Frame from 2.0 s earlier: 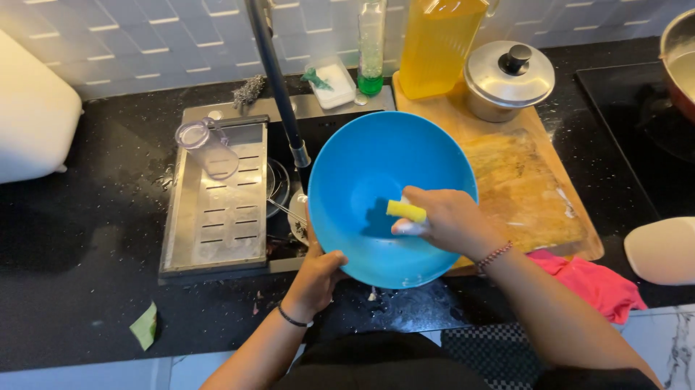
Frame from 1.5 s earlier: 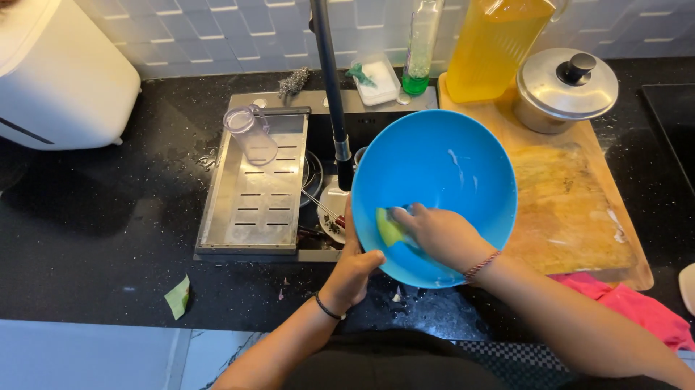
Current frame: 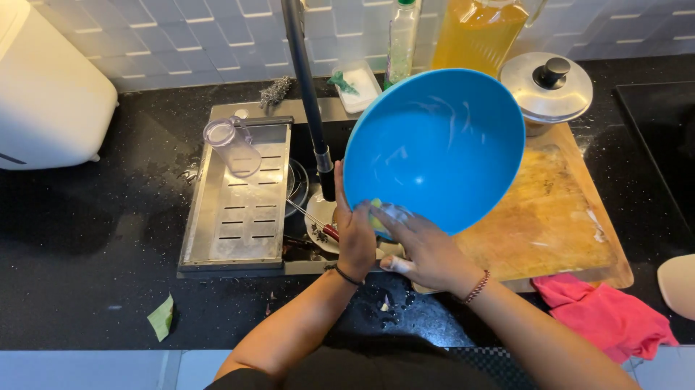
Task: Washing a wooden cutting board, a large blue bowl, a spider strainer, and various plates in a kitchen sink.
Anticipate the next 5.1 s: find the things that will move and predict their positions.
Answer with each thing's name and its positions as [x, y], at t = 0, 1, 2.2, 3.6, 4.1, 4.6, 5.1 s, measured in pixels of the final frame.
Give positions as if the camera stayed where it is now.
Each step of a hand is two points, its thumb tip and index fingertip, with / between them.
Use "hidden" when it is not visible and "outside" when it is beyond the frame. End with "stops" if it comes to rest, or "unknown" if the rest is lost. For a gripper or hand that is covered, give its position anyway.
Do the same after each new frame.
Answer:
large blue bowl: [433, 155] [426, 175] [416, 172] [425, 181] [432, 205] [431, 199] [436, 198]
yellow soapy sponge: [380, 216] [432, 225] [431, 231] [403, 253] [414, 217] [422, 158] [423, 137]
left hand: [365, 199]/[336, 163] [350, 190]/[346, 162] [363, 231]/[326, 181] [379, 246]/[356, 202] [374, 261]/[356, 209] [372, 259]/[352, 203] [376, 256]/[360, 209]
right hand: [381, 263]/[376, 209] [431, 245]/[418, 221] [432, 253]/[423, 231] [414, 272]/[401, 244] [422, 218]/[421, 210] [428, 178]/[424, 165] [431, 159]/[430, 148]

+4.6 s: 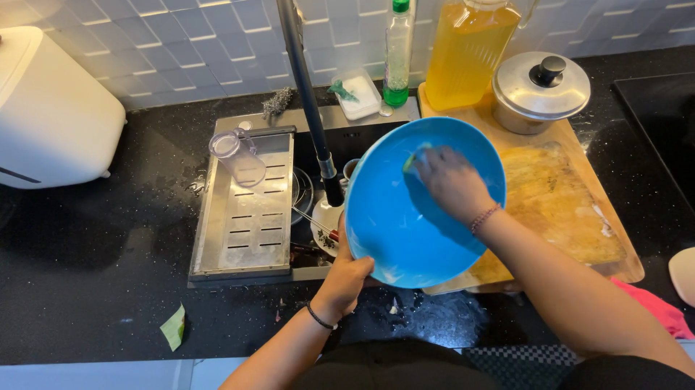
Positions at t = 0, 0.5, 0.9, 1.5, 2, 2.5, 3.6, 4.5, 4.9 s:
large blue bowl: [426, 202] [431, 201] [426, 198] [430, 187] [451, 233] [429, 184] [395, 181] [387, 184] [385, 186]
yellow soapy sponge: [416, 163] [416, 142] [409, 154] [446, 249] [508, 235] [504, 182] [467, 174] [464, 191] [449, 212]
left hand: [371, 262]/[350, 208] [375, 259]/[358, 214] [371, 257]/[358, 216] [364, 244]/[359, 212] [409, 298]/[413, 280] [413, 224]/[420, 215] [339, 208]/[362, 199] [317, 209]/[345, 195] [313, 210]/[339, 190]
right hand: [423, 182]/[419, 169] [424, 163]/[423, 152] [423, 178]/[416, 166] [458, 276]/[436, 252] [516, 271]/[498, 252] [460, 178]/[494, 172] [448, 189]/[451, 166] [446, 205]/[446, 198] [434, 219]/[436, 212]

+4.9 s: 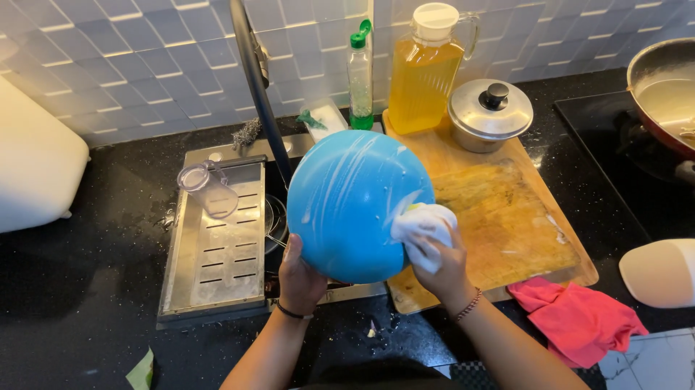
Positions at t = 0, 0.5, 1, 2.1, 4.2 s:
large blue bowl: [361, 206] [356, 211] [358, 205] [453, 185] [476, 210]
yellow soapy sponge: [422, 227] [435, 203] [377, 232] [538, 235] hidden
left hand: [292, 234]/[317, 212] [294, 237]/[315, 216] [295, 234]/[323, 214] [461, 257]/[447, 250] [227, 320]/[235, 314]
right hand: [409, 235]/[410, 228] [415, 216]/[411, 208] [365, 250]/[362, 237] [523, 240]/[528, 228] [313, 113]/[318, 111]

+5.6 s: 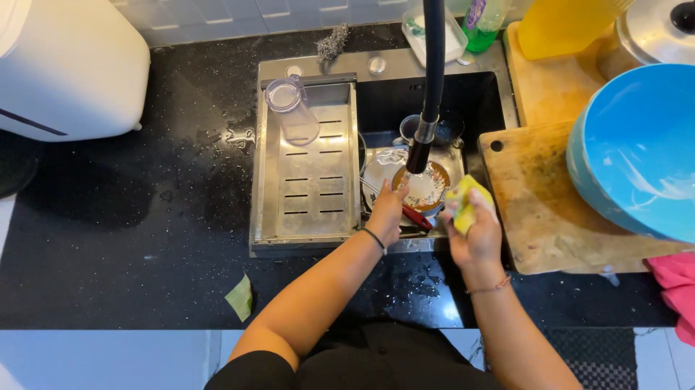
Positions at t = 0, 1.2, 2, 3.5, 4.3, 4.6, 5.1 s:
yellow soapy sponge: [467, 203] [498, 240] [497, 243] [420, 230] [406, 225] [399, 219] [364, 241]
spider strainer with red handle: [372, 190] [393, 182] [400, 208] [421, 209] [409, 210] [406, 202] [347, 209]
black flexible faucet: [434, 65] [434, 65] [434, 65] [436, 53] [469, 48] [475, 48] [475, 48]
left hand: [406, 187]/[391, 178] [397, 180]/[400, 170] [397, 245]/[400, 229] [437, 173]/[430, 152] [449, 173]/[436, 150] [372, 223]/[375, 259] [319, 300]/[334, 280]
right hand: [477, 193]/[470, 186] [496, 233]/[486, 218] [497, 237]/[486, 221] [410, 239]/[399, 233] [406, 235]/[395, 217] [392, 230]/[388, 211] [360, 251]/[350, 230]

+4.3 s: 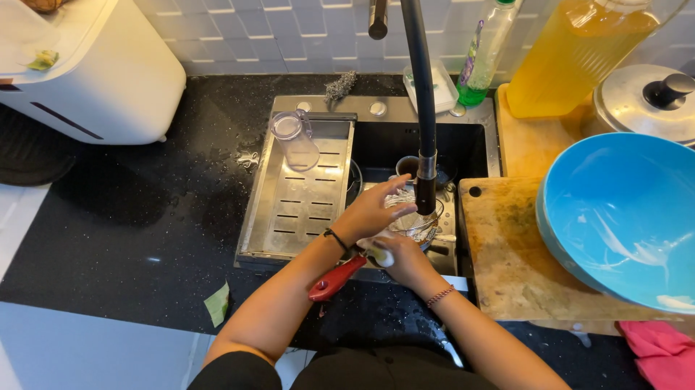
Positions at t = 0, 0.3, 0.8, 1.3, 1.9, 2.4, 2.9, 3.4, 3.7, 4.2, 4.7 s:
yellow soapy sponge: [377, 252] [366, 244] [329, 260] [316, 195] [318, 194] [326, 191] [302, 194] [318, 172] [294, 196] [304, 179] [309, 217]
spider strainer with red handle: [382, 238] [373, 229] [313, 228] [295, 225] [291, 222] [291, 222] [294, 227] [295, 233] [290, 224] [294, 228] [292, 217]
left hand: [412, 206]/[406, 185] [336, 244]/[336, 278] [275, 308]/[294, 292] [264, 304]/[275, 296] [257, 304]/[269, 295] [256, 304]/[269, 294] [253, 313]/[268, 303] [254, 317]/[268, 306] [256, 311]/[269, 299] [256, 313]/[266, 305] [262, 303]/[268, 295]
right hand: [375, 262]/[367, 244] [359, 253]/[357, 235] [324, 269]/[316, 248] [307, 210]/[309, 178] [317, 200]/[302, 190] [335, 206]/[315, 190] [299, 199]/[295, 188] [319, 185]/[316, 168] [295, 210]/[286, 201] [317, 185]/[308, 177] [311, 222]/[298, 208]

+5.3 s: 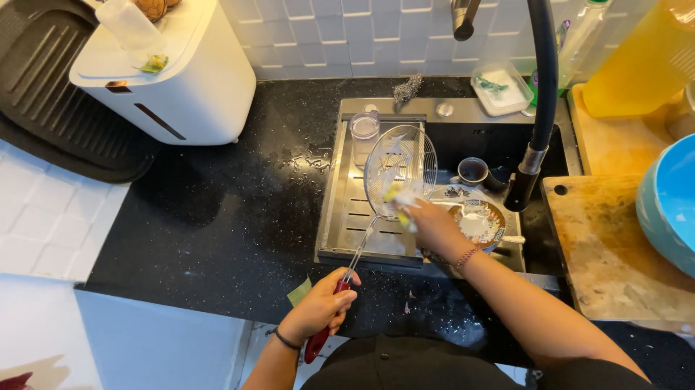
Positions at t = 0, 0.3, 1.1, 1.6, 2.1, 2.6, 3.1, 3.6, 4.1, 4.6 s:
yellow soapy sponge: [401, 204] [422, 172] [397, 152] [442, 214] [415, 224] [425, 191] [399, 185] [387, 189] [391, 185] [413, 184]
spider strainer with red handle: [381, 211] [383, 216] [380, 218] [379, 212] [391, 232] [385, 233] [386, 239] [388, 239] [381, 232] [387, 229]
left hand: [355, 294]/[358, 286] [353, 298]/[359, 290] [347, 301]/[353, 294] [347, 291]/[345, 283] [350, 300]/[342, 288] [352, 306]/[345, 299] [352, 307]/[345, 300] [353, 307]/[346, 298] [355, 304]/[347, 300] [361, 301]/[354, 298]
right hand: [417, 215]/[404, 202] [422, 197]/[413, 184] [401, 176]/[397, 166] [442, 221]/[430, 207] [418, 233]/[408, 202] [419, 195]/[417, 180] [397, 192]/[387, 174] [387, 192]/[382, 181] [395, 196]/[392, 187] [411, 195]/[407, 179]

